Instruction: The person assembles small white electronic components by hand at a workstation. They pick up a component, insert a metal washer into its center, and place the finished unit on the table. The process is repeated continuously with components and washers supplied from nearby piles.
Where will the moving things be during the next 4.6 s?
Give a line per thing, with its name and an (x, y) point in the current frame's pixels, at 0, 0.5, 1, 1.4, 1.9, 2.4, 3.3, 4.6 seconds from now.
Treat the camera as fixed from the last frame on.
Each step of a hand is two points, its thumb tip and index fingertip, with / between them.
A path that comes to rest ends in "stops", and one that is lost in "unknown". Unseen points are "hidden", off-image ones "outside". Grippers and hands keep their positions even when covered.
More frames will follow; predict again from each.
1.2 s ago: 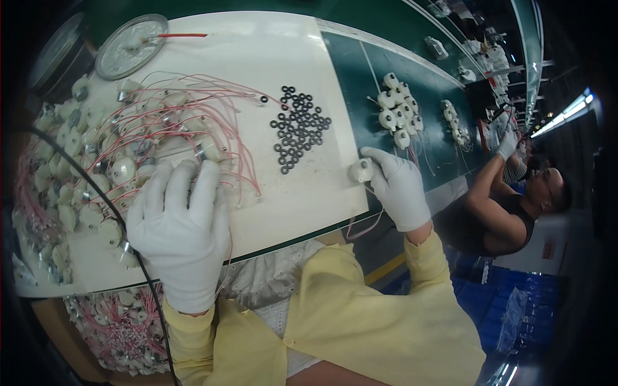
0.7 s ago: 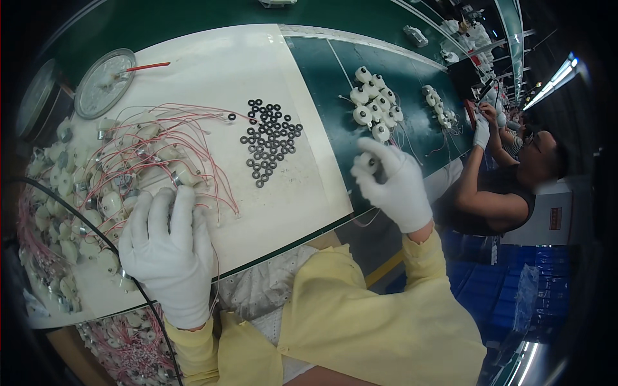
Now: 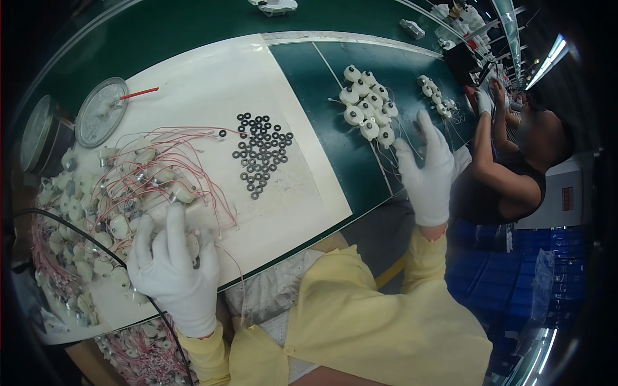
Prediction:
white round component with pink wires: (191, 245) (155, 262) (211, 256) (368, 223) (319, 165) (308, 148) (301, 179) (398, 128)
left hand: (191, 234)/(173, 204) (127, 263)/(139, 215) (237, 259)/(190, 224) (185, 248)/(166, 219) (180, 194)/(171, 183) (202, 191)/(188, 178) (211, 212)/(189, 196) (217, 215)/(195, 199)
right hand: (394, 146)/(415, 112) (185, 271)/(145, 238) (206, 213)/(180, 220) (402, 197)/(346, 204) (315, 159)/(313, 155) (307, 145)/(298, 139) (307, 180)/(309, 169) (396, 138)/(397, 116)

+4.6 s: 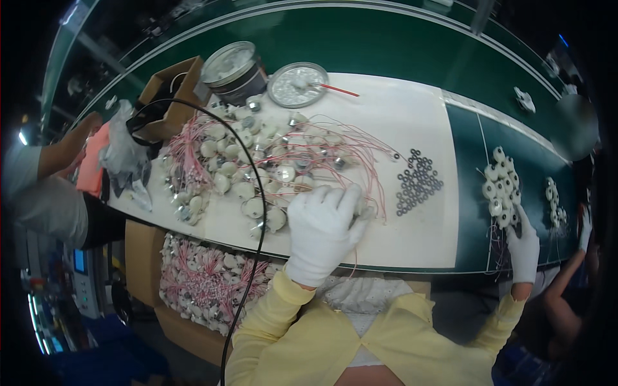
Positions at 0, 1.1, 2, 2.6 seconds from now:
red-handled grease brush: (332, 88) (327, 88) (316, 72) (320, 73)
left hand: (362, 213)/(356, 191) (376, 204)/(365, 186) (372, 205)/(360, 197) (371, 205)/(360, 197)
right hand: (510, 226)/(518, 207) (343, 96)/(342, 74) (316, 45)/(321, 57) (322, 44)/(327, 58)

